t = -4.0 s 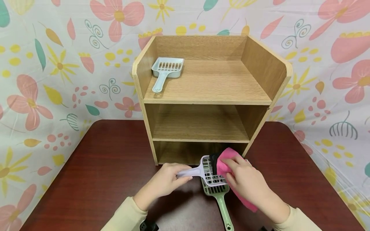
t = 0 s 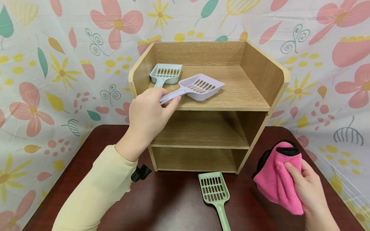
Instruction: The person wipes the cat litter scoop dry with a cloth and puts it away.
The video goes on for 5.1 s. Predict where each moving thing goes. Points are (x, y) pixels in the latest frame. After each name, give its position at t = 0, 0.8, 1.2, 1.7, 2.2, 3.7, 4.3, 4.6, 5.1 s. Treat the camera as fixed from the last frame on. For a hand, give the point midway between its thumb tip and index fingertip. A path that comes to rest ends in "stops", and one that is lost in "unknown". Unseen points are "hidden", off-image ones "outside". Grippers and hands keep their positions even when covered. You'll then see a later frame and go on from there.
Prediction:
lavender litter scoop: (195, 89) (193, 86) (197, 82) (197, 77) stops
pink cloth with black trim: (280, 176) (278, 176) (277, 176) (276, 176) (276, 176) (276, 178) (260, 187) (250, 189) (243, 190)
left hand: (179, 97) (177, 107) (196, 109) (201, 100) (201, 97) (194, 153) (198, 169) (201, 179) (206, 192)
right hand: (291, 162) (289, 163) (288, 163) (287, 163) (286, 164) (284, 165) (264, 172) (252, 174) (247, 173)

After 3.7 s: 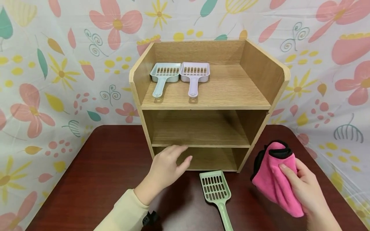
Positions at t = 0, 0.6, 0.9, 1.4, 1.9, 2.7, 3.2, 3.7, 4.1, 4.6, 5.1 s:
green litter scoop: (217, 191) (217, 191) (217, 191) (214, 192) (207, 189) (202, 188) (196, 188) (198, 185) (200, 181) (206, 183) (206, 181)
pink cloth with black trim: (276, 176) (260, 185) (251, 188) (244, 189) (237, 193) (237, 194) (239, 191) (243, 182) (244, 176) (234, 178) (229, 182)
left hand: (195, 152) (199, 168) (202, 178) (207, 191) (204, 195) (206, 201) (193, 200) (191, 190) (190, 184) (197, 185) (197, 181)
right hand: (284, 163) (264, 170) (253, 172) (248, 171) (242, 176) (243, 176) (247, 175) (253, 167) (252, 162) (237, 160) (231, 168)

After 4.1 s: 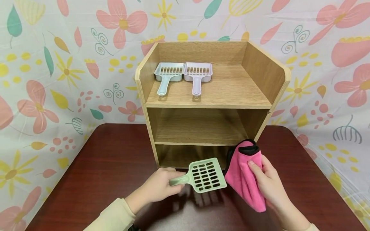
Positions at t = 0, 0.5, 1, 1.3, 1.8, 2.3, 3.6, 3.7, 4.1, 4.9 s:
green litter scoop: (202, 176) (209, 178) (209, 177) (210, 175) (212, 181) (218, 194) (213, 186) (214, 187) (216, 192) (211, 179)
pink cloth with black trim: (245, 174) (235, 176) (229, 180) (231, 179) (236, 173) (227, 181) (231, 178) (231, 179) (220, 177) (232, 178)
left hand: (192, 182) (199, 182) (198, 179) (198, 176) (197, 180) (202, 185) (197, 181) (198, 182) (201, 183) (196, 176)
right hand: (253, 160) (238, 159) (231, 166) (233, 167) (238, 162) (224, 175) (228, 174) (226, 175) (217, 176) (230, 164)

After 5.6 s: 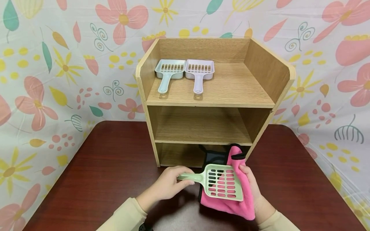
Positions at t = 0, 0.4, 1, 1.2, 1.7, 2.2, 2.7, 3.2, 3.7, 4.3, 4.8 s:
green litter scoop: (217, 181) (217, 181) (218, 182) (218, 183) (214, 181) (210, 172) (212, 172) (215, 170) (216, 173) (216, 170) (216, 174)
pink cloth with black trim: (234, 185) (237, 184) (237, 185) (237, 186) (236, 184) (230, 180) (230, 178) (231, 175) (234, 175) (232, 175) (235, 175)
left hand: (200, 179) (199, 179) (200, 181) (200, 181) (199, 178) (198, 174) (202, 179) (208, 182) (208, 186) (209, 185) (206, 186)
right hand: (236, 168) (232, 165) (233, 173) (234, 174) (230, 171) (239, 167) (237, 169) (227, 172) (234, 175) (227, 173) (233, 173)

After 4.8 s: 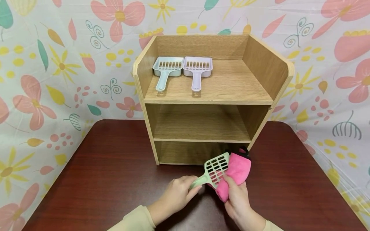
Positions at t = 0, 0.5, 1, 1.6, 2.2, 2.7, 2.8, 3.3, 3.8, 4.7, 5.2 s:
green litter scoop: (214, 171) (216, 169) (215, 170) (207, 176) (208, 177) (213, 178) (213, 178) (215, 178) (211, 177) (215, 181) (212, 177)
pink cloth with black trim: (234, 173) (236, 171) (234, 173) (231, 175) (220, 168) (218, 171) (221, 171) (231, 172) (238, 173) (233, 177) (232, 174)
left hand: (205, 184) (207, 182) (207, 182) (196, 182) (197, 182) (196, 180) (197, 179) (200, 179) (198, 180) (200, 182) (198, 180)
right hand: (232, 170) (233, 169) (231, 170) (233, 170) (227, 170) (225, 175) (223, 177) (224, 177) (232, 175) (226, 179) (230, 173)

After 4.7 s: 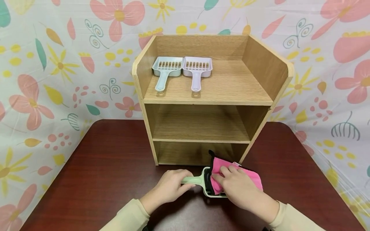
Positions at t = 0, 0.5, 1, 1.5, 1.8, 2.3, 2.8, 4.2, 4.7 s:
green litter scoop: (214, 182) (211, 178) (214, 177) (212, 177) (210, 177) (214, 177) (211, 176) (222, 184) (220, 185)
pink cloth with black trim: (232, 177) (232, 174) (226, 172) (232, 172) (228, 178) (228, 179) (235, 177) (240, 179) (238, 182)
right hand: (226, 179) (230, 174) (220, 176) (225, 175) (226, 176) (219, 181) (228, 181) (242, 167) (232, 174)

